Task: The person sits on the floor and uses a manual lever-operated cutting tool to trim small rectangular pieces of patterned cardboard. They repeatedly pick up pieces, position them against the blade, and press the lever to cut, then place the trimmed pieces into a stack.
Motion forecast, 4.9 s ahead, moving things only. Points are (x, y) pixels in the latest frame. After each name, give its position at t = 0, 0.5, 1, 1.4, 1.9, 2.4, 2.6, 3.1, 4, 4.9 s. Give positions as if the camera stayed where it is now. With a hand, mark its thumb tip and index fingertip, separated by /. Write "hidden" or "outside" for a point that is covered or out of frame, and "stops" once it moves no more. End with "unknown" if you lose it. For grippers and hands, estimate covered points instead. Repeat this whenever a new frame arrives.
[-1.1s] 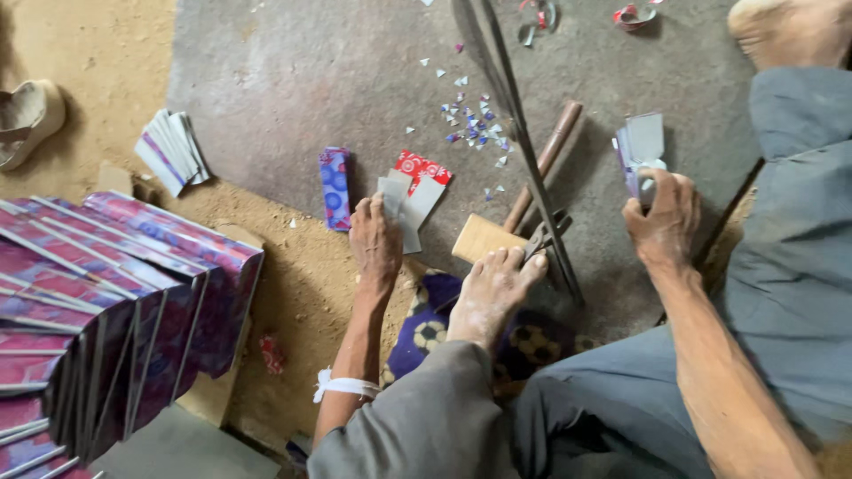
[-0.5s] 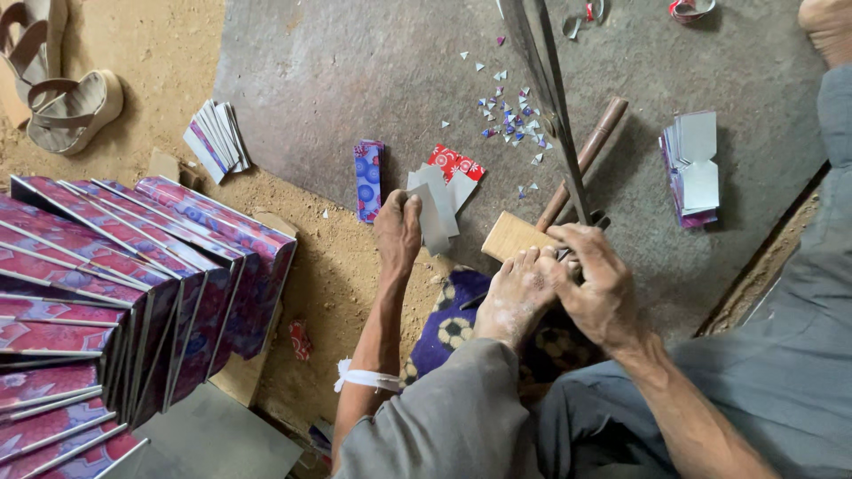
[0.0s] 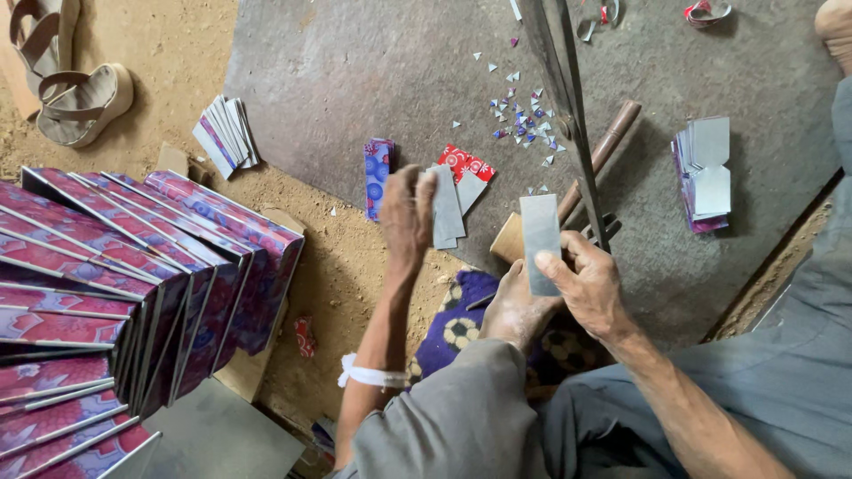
grey rectangular card: (541, 243) (554, 249) (541, 237) (548, 233) (563, 231) (558, 229) (547, 233) (518, 240) (531, 255) (596, 283)
bunch of purple patterned strips: (378, 177) (372, 173) (478, 214) (515, 234) (522, 238) (529, 244) (520, 250) (506, 253) (528, 257) hidden
single purple patterned strip: hidden hidden hidden hidden hidden (474, 232) (402, 203) (382, 188) stops
left hand: (434, 172)/(422, 167) (383, 182)/(358, 173) (470, 184)/(490, 180) (522, 215)/(530, 201) (508, 209)/(529, 207) (454, 196)/(470, 214) (393, 173)/(396, 169) (506, 217)/(511, 225) (512, 220)/(516, 189) (594, 277)/(588, 286)
right hand: (538, 257)/(538, 251) (552, 263)/(550, 255) (550, 257)/(547, 233) (551, 257)/(553, 231) (565, 248)/(564, 241) (559, 247)/(559, 229) (549, 247)/(545, 227) (526, 254)/(529, 222) (550, 318)/(547, 271) (654, 306)/(621, 271)

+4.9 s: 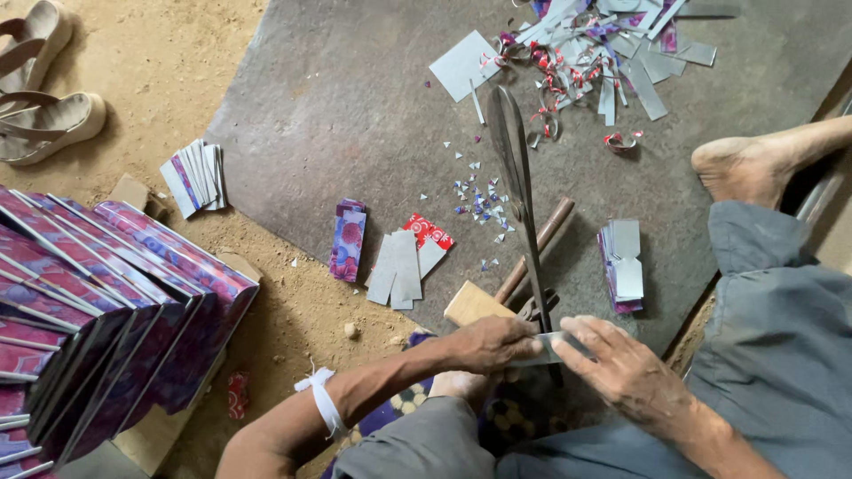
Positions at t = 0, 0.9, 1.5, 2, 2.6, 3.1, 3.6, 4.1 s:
grey rectangular card: (539, 349) (508, 150) (508, 161) (510, 161) (506, 155) stops
left hand: (537, 343)/(532, 352) (494, 158)/(501, 175) (496, 163)/(504, 177) (497, 165)/(503, 181) (493, 160)/(504, 173) (496, 158)/(503, 175) (496, 156)/(502, 172) (488, 157)/(496, 170)
right hand: (588, 371)/(561, 337) (557, 389)/(551, 362) (563, 397)/(551, 370) (564, 397)/(552, 369) (558, 383)/(549, 349) (557, 386)/(548, 350) (554, 380)/(546, 353) (553, 372)/(547, 345)

